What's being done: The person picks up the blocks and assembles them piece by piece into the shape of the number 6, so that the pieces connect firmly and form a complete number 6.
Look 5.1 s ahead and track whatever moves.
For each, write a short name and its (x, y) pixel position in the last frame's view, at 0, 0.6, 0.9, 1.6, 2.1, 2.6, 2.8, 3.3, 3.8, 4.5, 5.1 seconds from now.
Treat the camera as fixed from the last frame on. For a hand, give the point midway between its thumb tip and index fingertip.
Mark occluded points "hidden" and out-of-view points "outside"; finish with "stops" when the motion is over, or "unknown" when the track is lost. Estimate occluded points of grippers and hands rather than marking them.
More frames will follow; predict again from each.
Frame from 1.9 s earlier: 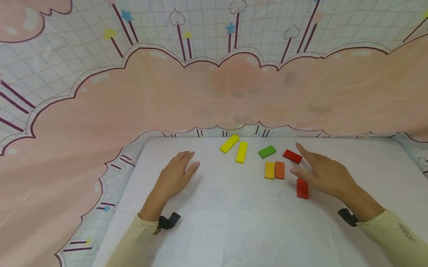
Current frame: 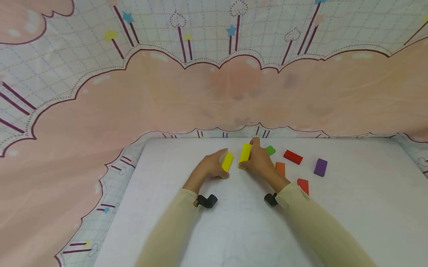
long yellow block: (227, 162) (220, 174) (222, 182) (218, 179) stops
long yellow block: (245, 155) (245, 168) (243, 164) (232, 157) (229, 155) stops
left hand: (224, 162) (219, 169) (219, 175) (214, 172) (214, 175) stops
right hand: (240, 154) (243, 163) (242, 159) (231, 152) (228, 153) (227, 154) (226, 154) (226, 153) (226, 152) (226, 150) (247, 153)

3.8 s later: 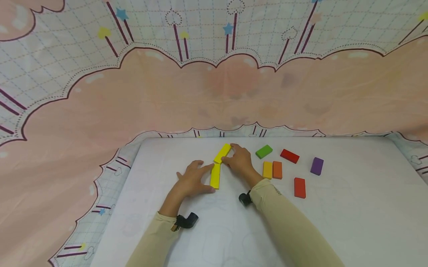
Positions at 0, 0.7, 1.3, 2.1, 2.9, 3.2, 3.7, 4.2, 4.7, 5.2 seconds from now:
amber yellow block: (267, 170) (267, 170) (267, 170) (267, 170) (268, 172) (267, 173) (256, 180) (241, 185) (231, 188) (227, 189)
right hand: (223, 151) (223, 150) (244, 152) (262, 168) (263, 171) (261, 169) (250, 176) (239, 180) (228, 185) (225, 187)

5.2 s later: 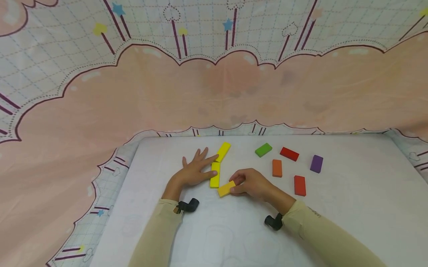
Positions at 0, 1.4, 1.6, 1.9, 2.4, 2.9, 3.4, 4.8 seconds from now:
right hand: (225, 186) (225, 185) (225, 185) (225, 185) (225, 185) (225, 183) (246, 169) (271, 167)

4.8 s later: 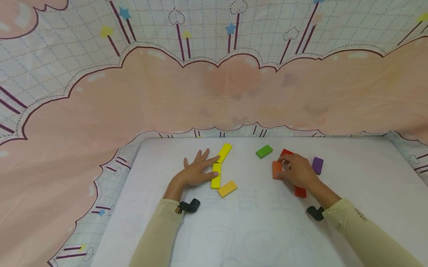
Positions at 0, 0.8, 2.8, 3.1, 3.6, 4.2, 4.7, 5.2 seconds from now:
orange block: (277, 170) (268, 175) (248, 190) stops
right hand: (272, 168) (264, 171) (242, 186) (242, 186) (243, 189) stops

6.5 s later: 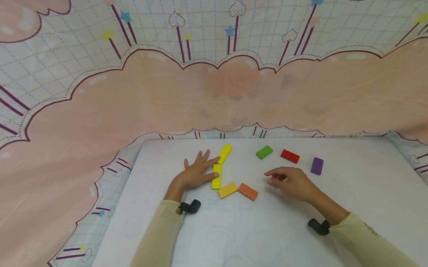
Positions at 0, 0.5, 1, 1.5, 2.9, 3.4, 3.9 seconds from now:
red block: (301, 187) (301, 187) (300, 187) (301, 188) (276, 205) (267, 209) (263, 209)
right hand: (262, 179) (291, 182) (295, 188) (296, 188) (270, 200) (262, 204) (258, 204)

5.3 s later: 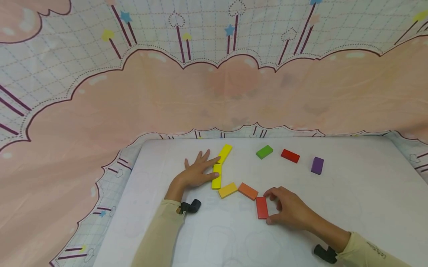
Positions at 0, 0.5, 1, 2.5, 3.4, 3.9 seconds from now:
purple block: (317, 165) (317, 165) (317, 165) (317, 165) (315, 166) (308, 174)
right hand: (260, 209) (260, 209) (260, 209) (322, 166) (310, 167) (302, 176)

